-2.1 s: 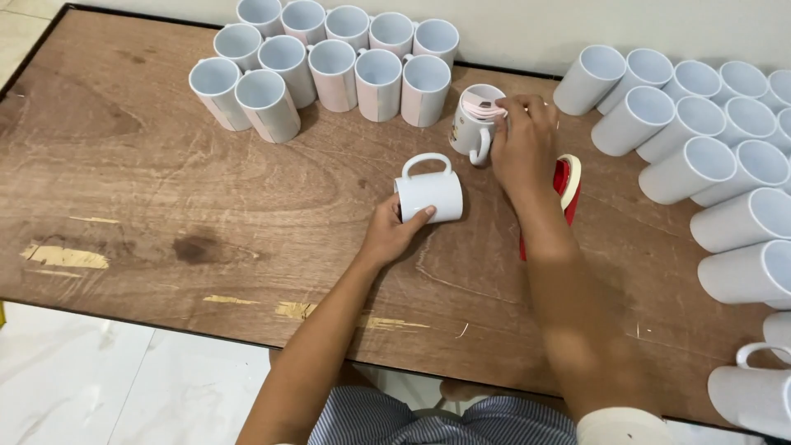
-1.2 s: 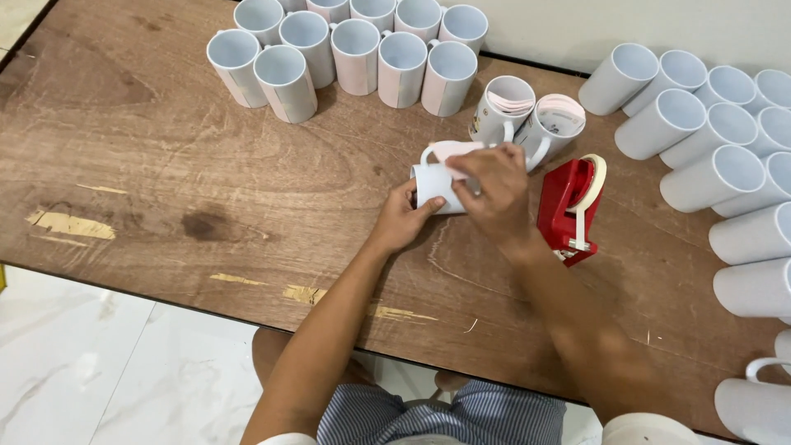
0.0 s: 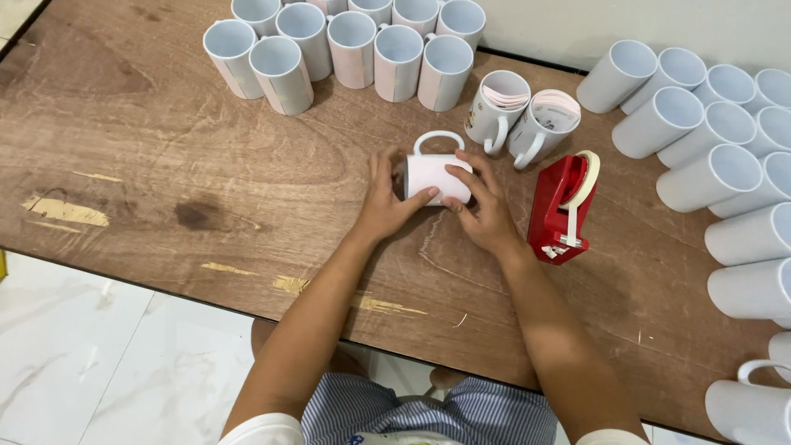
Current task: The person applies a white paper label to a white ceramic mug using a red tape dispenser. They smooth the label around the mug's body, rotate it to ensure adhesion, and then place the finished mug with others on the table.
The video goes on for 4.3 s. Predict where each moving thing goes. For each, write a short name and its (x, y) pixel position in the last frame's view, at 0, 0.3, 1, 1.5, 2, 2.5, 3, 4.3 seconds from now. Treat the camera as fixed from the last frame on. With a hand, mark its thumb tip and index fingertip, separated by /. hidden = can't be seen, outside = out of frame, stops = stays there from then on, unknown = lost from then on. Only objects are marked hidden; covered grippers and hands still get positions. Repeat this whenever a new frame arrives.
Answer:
white ceramic mug: (438, 178) (440, 180) (438, 184) (450, 204) (450, 213) stops
pinkish-white paper label: (439, 179) (440, 183) (438, 186) (450, 207) (451, 217) stops
left hand: (439, 188)/(410, 145) (436, 204)/(429, 160) (432, 212)/(427, 162) (441, 234)/(439, 185) (442, 245)/(440, 195) stops
right hand: (442, 198)/(447, 166) (441, 200)/(453, 163) (442, 209)/(454, 167) (455, 233)/(468, 190) (459, 244)/(468, 200) stops

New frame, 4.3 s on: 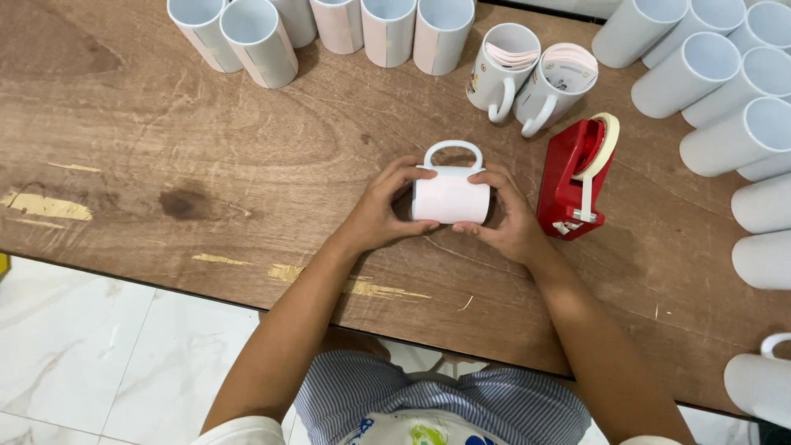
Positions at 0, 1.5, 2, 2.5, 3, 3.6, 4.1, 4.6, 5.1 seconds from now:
small piece of tape: hidden hidden hidden (591, 199) (589, 219) (582, 227) (606, 229) (491, 159) (461, 170)
right hand: (456, 228)/(472, 182) (459, 227)/(472, 179) (599, 200)/(605, 206) (593, 202)/(587, 205) (585, 221)/(611, 206) (575, 227)/(611, 219) (605, 235)/(622, 220) (503, 157)/(506, 154) (455, 175)/(458, 169)

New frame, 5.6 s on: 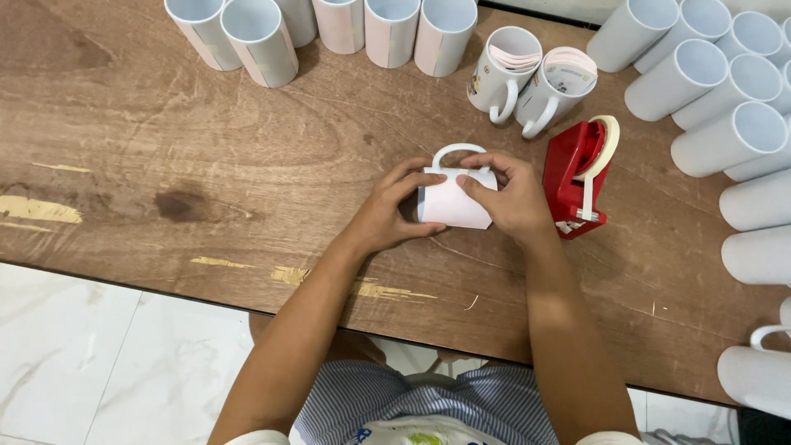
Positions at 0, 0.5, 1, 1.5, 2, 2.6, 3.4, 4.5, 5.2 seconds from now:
small piece of tape: hidden hidden hidden hidden (585, 195) (600, 197) (581, 226) (503, 248) (487, 223)
right hand: (459, 182)/(463, 162) (462, 172)/(487, 154) (460, 169)/(475, 154) (555, 211)/(562, 198) (580, 204)/(586, 204) (598, 201)/(608, 186) (578, 226)/(608, 225) (499, 250)/(499, 245) (487, 224)/(515, 189)

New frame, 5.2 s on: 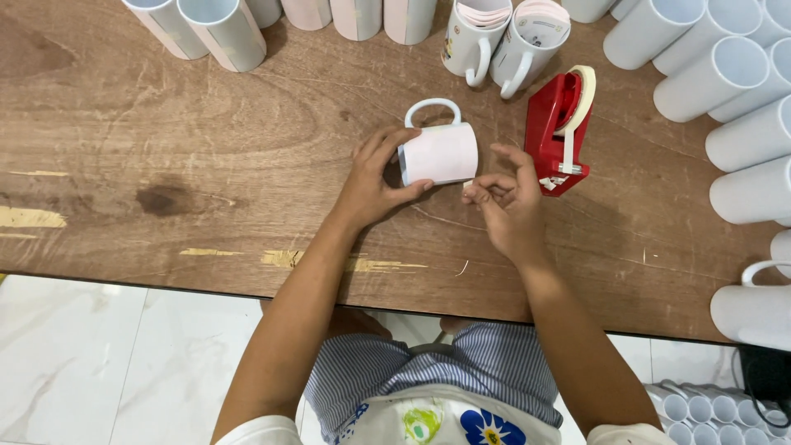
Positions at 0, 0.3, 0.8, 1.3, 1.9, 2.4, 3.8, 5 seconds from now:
white ceramic mug: (439, 153) (438, 153) (438, 153) (438, 152) (437, 151) (440, 158) (445, 170) (442, 174)
pinkish-white paper label: hidden hidden hidden hidden hidden hidden (538, 16) (440, 157)
small piece of tape: (468, 185) (450, 185) (443, 182) hidden hidden hidden hidden hidden
left hand: (432, 189)/(419, 132) (432, 189)/(418, 134) (430, 190)/(420, 134) (431, 188)/(420, 131) (430, 180)/(393, 129) (444, 216)/(435, 181) (438, 186)/(436, 155) (439, 184)/(433, 159)
right hand: (468, 186)/(494, 148) (449, 184)/(486, 164) (443, 184)/(486, 160) (445, 185)/(489, 144) (447, 190)/(462, 178) (457, 184)/(473, 178) (545, 37)/(556, 13) (454, 176)/(443, 166)

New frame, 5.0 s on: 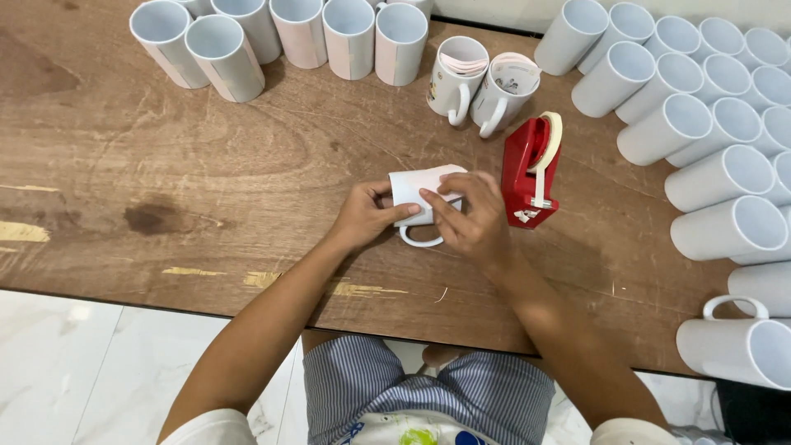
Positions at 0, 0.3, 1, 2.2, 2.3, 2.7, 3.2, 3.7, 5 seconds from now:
left hand: (422, 211)/(417, 188) (406, 207)/(385, 201) (422, 219)/(417, 180) (422, 224)/(415, 175) (422, 224)/(415, 175) (421, 224)/(412, 175) (422, 226)/(412, 178) (419, 224)/(409, 180) (418, 222)/(407, 177)
right hand: (435, 203)/(424, 193) (420, 214)/(418, 201) (442, 210)/(444, 176) (444, 214)/(448, 177) (444, 214)/(448, 178) (444, 216)/(448, 178) (444, 214)/(448, 177) (440, 222)/(449, 175) (550, 191)/(572, 166)

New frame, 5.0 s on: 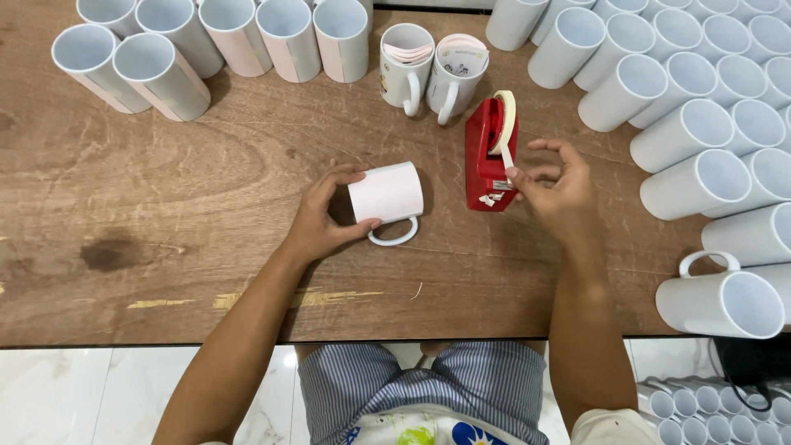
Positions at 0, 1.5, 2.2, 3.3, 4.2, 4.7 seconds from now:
small piece of tape: (510, 169) (535, 178) (411, 159) (376, 169) hidden hidden
right hand: (510, 174)/(529, 145) (530, 178)/(550, 158) (409, 156)/(412, 153) (376, 173)/(375, 165) (382, 166)/(376, 136) (433, 145)/(433, 128)

